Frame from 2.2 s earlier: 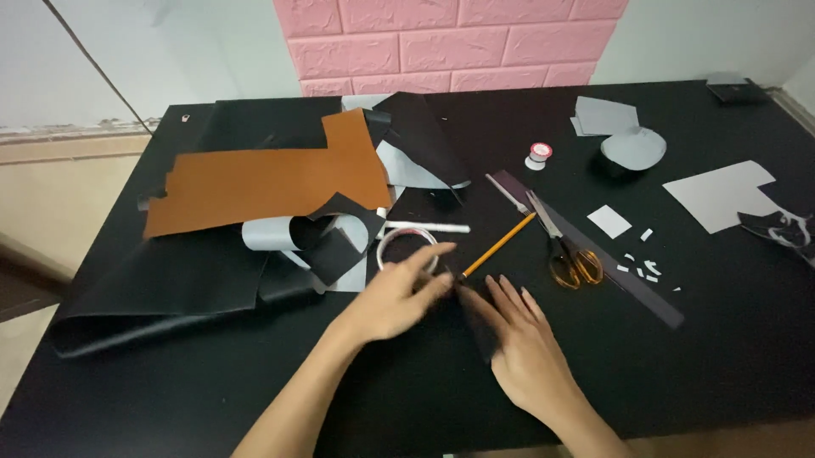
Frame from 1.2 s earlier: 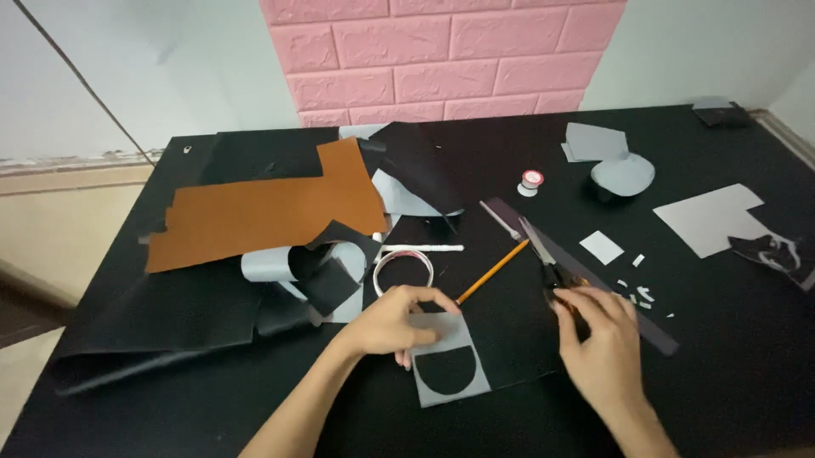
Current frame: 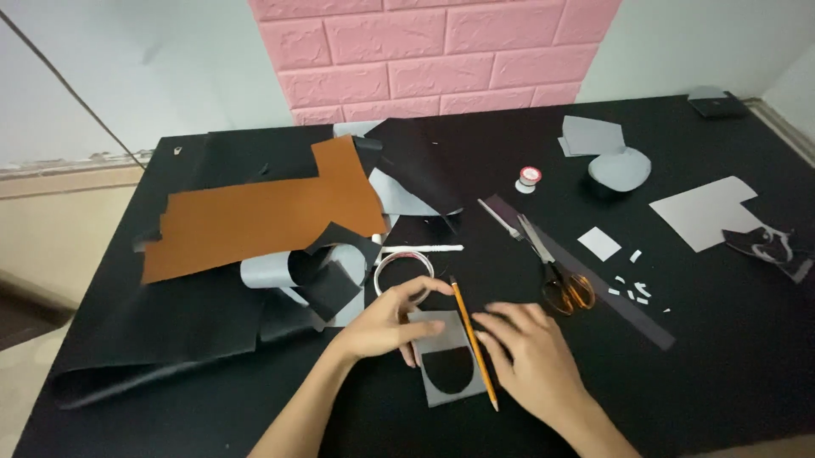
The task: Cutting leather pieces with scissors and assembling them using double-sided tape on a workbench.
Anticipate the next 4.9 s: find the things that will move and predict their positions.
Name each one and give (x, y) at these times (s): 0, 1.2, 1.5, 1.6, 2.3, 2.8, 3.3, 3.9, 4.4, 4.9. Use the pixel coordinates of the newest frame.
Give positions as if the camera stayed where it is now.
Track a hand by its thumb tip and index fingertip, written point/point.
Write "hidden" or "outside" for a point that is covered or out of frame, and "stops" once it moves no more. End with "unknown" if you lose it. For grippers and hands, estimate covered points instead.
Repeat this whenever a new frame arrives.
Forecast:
black leather piece with gray panel: (474, 352) (499, 337) (504, 331) (497, 330) (488, 325) (486, 329) (482, 329) (482, 329) (478, 350) (482, 360)
orange pencil: (474, 343) (483, 337) (488, 327) (481, 323) (468, 315) (466, 320) (465, 319) (465, 319) (460, 343) (455, 362)
left hand: (443, 325)/(454, 295) (502, 353)/(468, 296) (498, 341)/(500, 318) (489, 335)/(492, 316) (481, 327)/(482, 296) (470, 308)/(483, 307) (472, 311)/(479, 299) (472, 305)/(476, 297) (470, 297)/(475, 292) (434, 278)/(438, 309)
right hand: (485, 341)/(473, 317) (517, 333)/(518, 283) (514, 334)/(542, 277) (512, 327)/(533, 283) (513, 329)/(494, 314) (509, 330)/(491, 321) (506, 331)/(487, 328) (507, 329)/(490, 327) (499, 340)/(490, 352) (500, 338)/(509, 356)

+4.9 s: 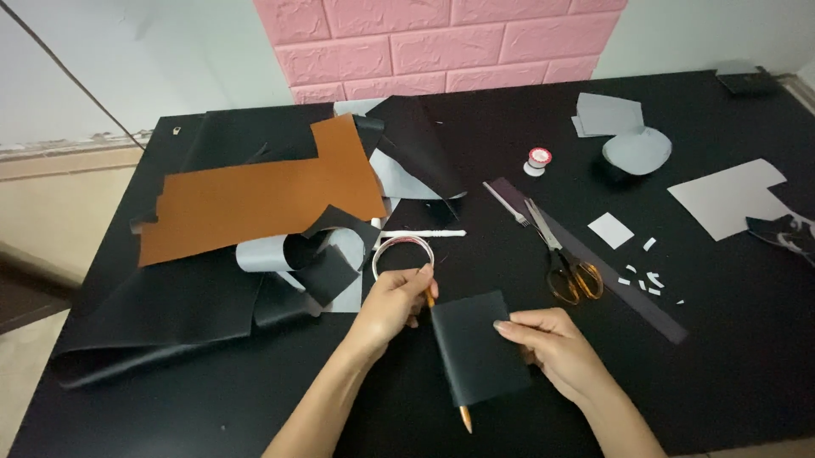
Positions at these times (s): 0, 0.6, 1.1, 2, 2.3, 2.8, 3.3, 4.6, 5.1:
black leather piece with gray panel: (480, 349) (477, 345) (470, 362) (465, 359) (466, 351) (454, 351) (454, 351) (459, 334) (462, 330)
orange pencil: (447, 352) (435, 355) (395, 300) (523, 271) (523, 262) (530, 270) stops
left hand: (430, 264)/(433, 296) (428, 263)/(429, 301) (338, 228)/(353, 251) (441, 320)/(446, 272) (432, 329)/(454, 284) (393, 284)/(408, 302) (380, 259)/(395, 259) (448, 327)/(446, 324) (460, 378)/(450, 323)
right hand: (499, 327)/(507, 345) (496, 324)/(483, 331) (487, 340)/(522, 358) (522, 284)/(540, 282) (515, 273)/(534, 287) (500, 286)/(503, 265) (470, 310)/(471, 284) (456, 278)/(447, 266) (456, 278)/(448, 263)

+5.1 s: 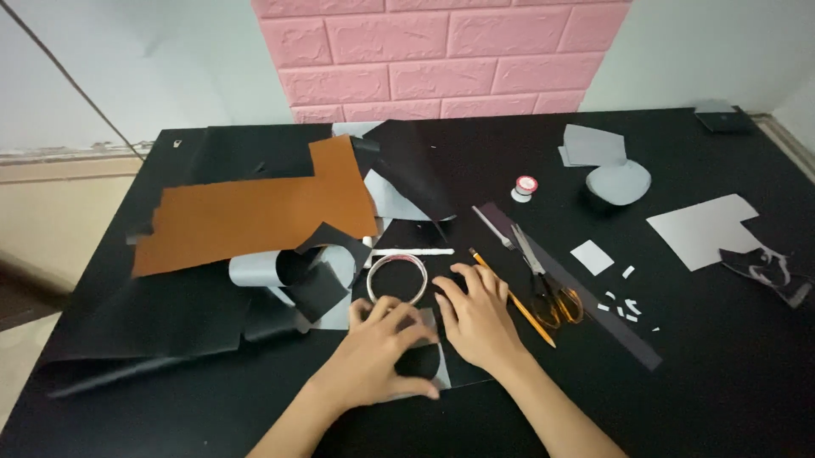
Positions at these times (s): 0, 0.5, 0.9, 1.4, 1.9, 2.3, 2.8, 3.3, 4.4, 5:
black leather piece with gray panel: (446, 351) (444, 343) (449, 341) (449, 340) (450, 343) (437, 359) (441, 353) (441, 353) (416, 376) (417, 370)
metal pronged stitching punch: (493, 228) (493, 228) (486, 230) (483, 235) (469, 293) (424, 321) (404, 314) (413, 318) (405, 332) (396, 325)
small white mallet: (407, 252) (407, 252) (407, 252) (407, 252) (407, 252) (407, 252) (407, 252) (407, 252) (399, 247) (428, 294)
left hand: (441, 399)/(434, 343) (400, 364)/(406, 316) (405, 367)/(415, 316) (412, 359)/(410, 309) (413, 359)/(409, 315) (412, 325)/(420, 297) (408, 295)/(423, 317) (422, 305)/(429, 324) (420, 327)/(406, 350) (411, 327)/(416, 329)
right hand: (441, 299)/(435, 284) (476, 249)/(477, 243) (493, 241)/(497, 240) (489, 256)/(495, 233) (458, 305)/(457, 300) (435, 340)/(423, 318) (504, 299)/(508, 290) (525, 294)/(537, 284) (442, 244)/(441, 240) (450, 332)/(443, 323)

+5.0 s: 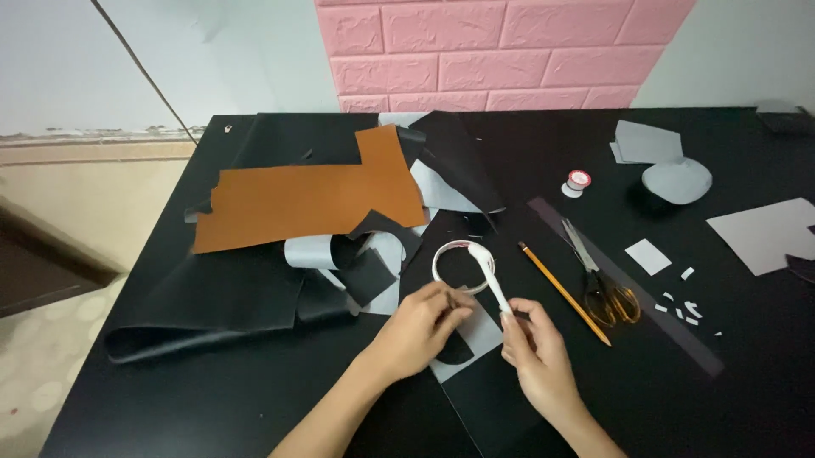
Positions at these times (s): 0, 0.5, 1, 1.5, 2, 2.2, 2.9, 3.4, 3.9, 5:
metal pronged stitching punch: (452, 312) (455, 310) (451, 309) (459, 311) (460, 314) (459, 314) (473, 311) (480, 316) (482, 321) (483, 323)
small white mallet: (493, 281) (503, 283) (495, 286) (490, 287) (488, 288) (487, 288) (485, 286) (507, 303) (527, 321) (589, 280)
left hand: (468, 315)/(470, 318) (460, 311)/(463, 288) (456, 301)/(460, 305) (464, 300)/(464, 313) (467, 305)/(465, 311) (469, 304)/(466, 309) (476, 319)/(475, 319) (485, 328)/(483, 325) (484, 331)/(485, 323) (485, 334)/(480, 331)
right hand: (503, 323)/(494, 314) (505, 318)/(498, 307) (506, 317)/(496, 308) (506, 316)/(497, 309) (508, 316)/(498, 307) (507, 316)/(498, 307) (507, 317)/(497, 307) (551, 340)/(545, 329) (581, 353)/(587, 347) (645, 323)/(637, 301)

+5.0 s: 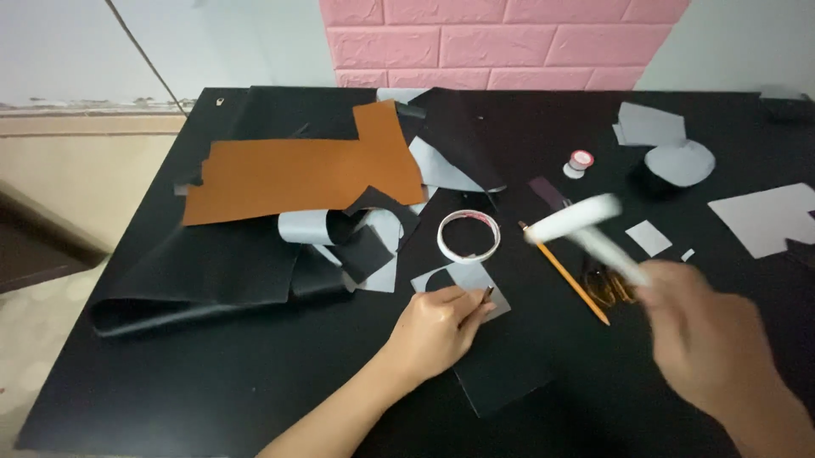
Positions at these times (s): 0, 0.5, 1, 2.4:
metal pronged stitching punch: (485, 298) (488, 299) hidden (458, 286)
small white mallet: (601, 247) (533, 258) (480, 249) (468, 259)
left hand: (487, 309)/(482, 305) (491, 310)/(488, 307) (499, 334)/(496, 335) (467, 281)/(468, 282)
right hand: (650, 300)/(642, 278) (573, 299)/(571, 289) (495, 286)/(501, 282) (494, 287)/(495, 285)

